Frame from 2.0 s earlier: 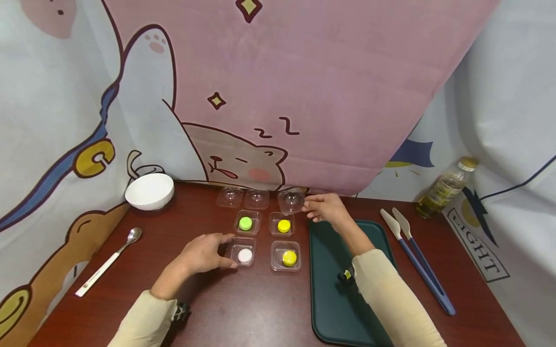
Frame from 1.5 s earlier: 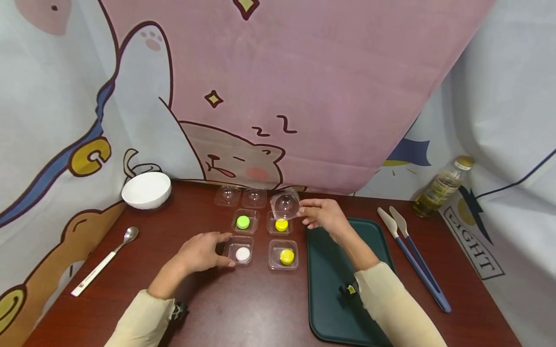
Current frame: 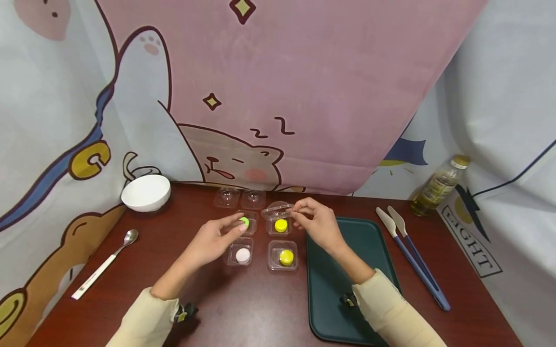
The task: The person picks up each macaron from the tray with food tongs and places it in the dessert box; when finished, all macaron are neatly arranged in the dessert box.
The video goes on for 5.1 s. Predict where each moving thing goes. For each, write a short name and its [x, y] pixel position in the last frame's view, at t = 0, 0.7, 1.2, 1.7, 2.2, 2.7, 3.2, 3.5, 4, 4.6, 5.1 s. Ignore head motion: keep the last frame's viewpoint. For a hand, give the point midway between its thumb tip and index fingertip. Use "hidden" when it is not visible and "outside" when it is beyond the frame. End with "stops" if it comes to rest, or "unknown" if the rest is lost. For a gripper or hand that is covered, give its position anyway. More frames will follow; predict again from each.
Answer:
clear plastic dome lid: [277, 211] [272, 221] [268, 224] [259, 232] [248, 237] [240, 246] [238, 250] stops
left hand: [251, 222] [266, 227] [265, 228] [255, 232] [246, 237] [237, 245] [234, 249] [234, 249] [233, 251] stops
right hand: [298, 214] [291, 219] [285, 222] [274, 234] [265, 239] [254, 247] [251, 250] stops

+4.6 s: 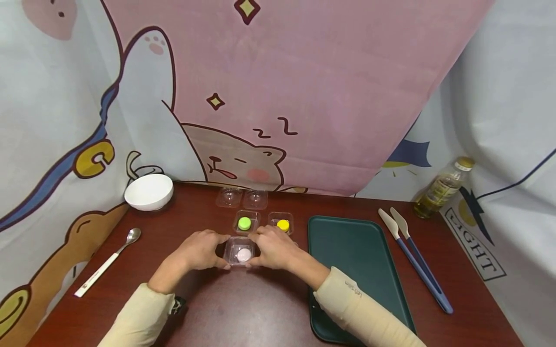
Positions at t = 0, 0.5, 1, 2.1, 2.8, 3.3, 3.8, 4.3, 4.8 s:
left hand: [235, 253] [236, 254] [236, 253] [224, 225] [215, 203] [221, 202] [224, 203] [223, 203] [225, 198]
right hand: [253, 253] [254, 254] [254, 253] [273, 228] [295, 220] [292, 223] stops

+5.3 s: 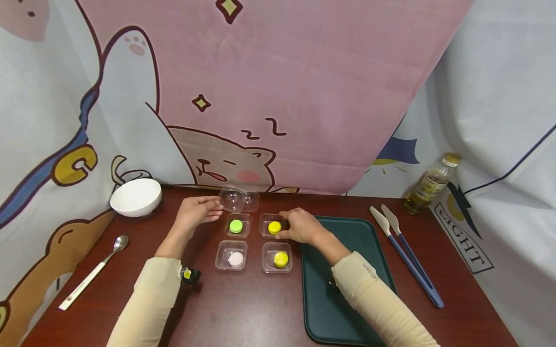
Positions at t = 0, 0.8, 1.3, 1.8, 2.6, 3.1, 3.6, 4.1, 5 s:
clear plastic dome lid: [233, 200] [265, 197] [272, 199] [275, 201] [278, 201] [278, 202] [276, 207] [276, 209] [273, 213]
left hand: [224, 201] [256, 200] [263, 200] [268, 202] [276, 204] [275, 206] [275, 204] [277, 206] [273, 212]
right hand: [283, 226] [283, 227] [282, 219] [289, 200] [294, 196] [290, 201] [288, 206] [289, 210] [286, 214]

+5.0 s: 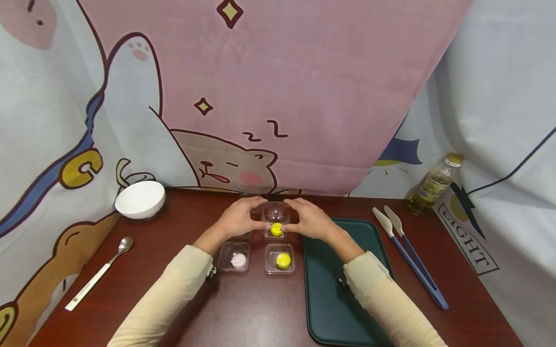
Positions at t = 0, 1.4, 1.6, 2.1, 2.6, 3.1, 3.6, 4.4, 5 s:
clear plastic dome lid: [275, 214] [275, 227] stops
left hand: [275, 214] [275, 226] [274, 226] [274, 227] [274, 227] [274, 228] [273, 230] [273, 220] [240, 211]
right hand: [288, 215] [287, 228] [287, 228] [287, 229] [287, 228] [287, 229] [287, 229] [288, 228] [282, 213]

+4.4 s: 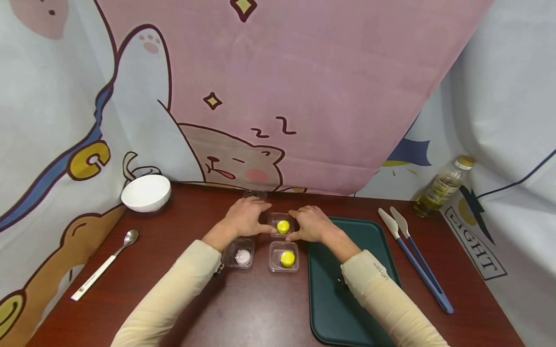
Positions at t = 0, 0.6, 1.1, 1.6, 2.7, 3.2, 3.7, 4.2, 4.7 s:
left hand: [279, 218] [246, 208] [240, 218] [242, 220] [244, 221] [244, 222] [243, 220] [244, 190] [247, 193]
right hand: [294, 226] [287, 211] [276, 197] [271, 202] [273, 204] [273, 200] [274, 198] [269, 196] [265, 198]

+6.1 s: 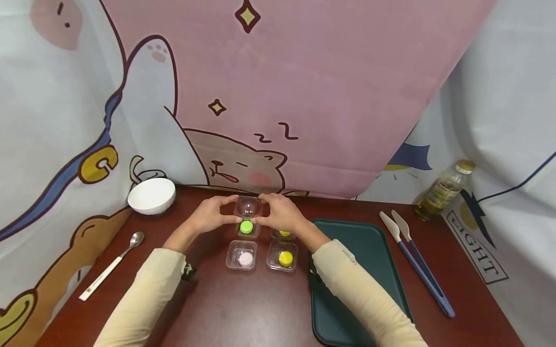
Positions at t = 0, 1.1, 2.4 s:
clear plastic dome lid: [248, 207] [248, 223] [248, 225]
left hand: [246, 207] [246, 222] [246, 226]
right hand: [260, 210] [261, 226] [262, 232]

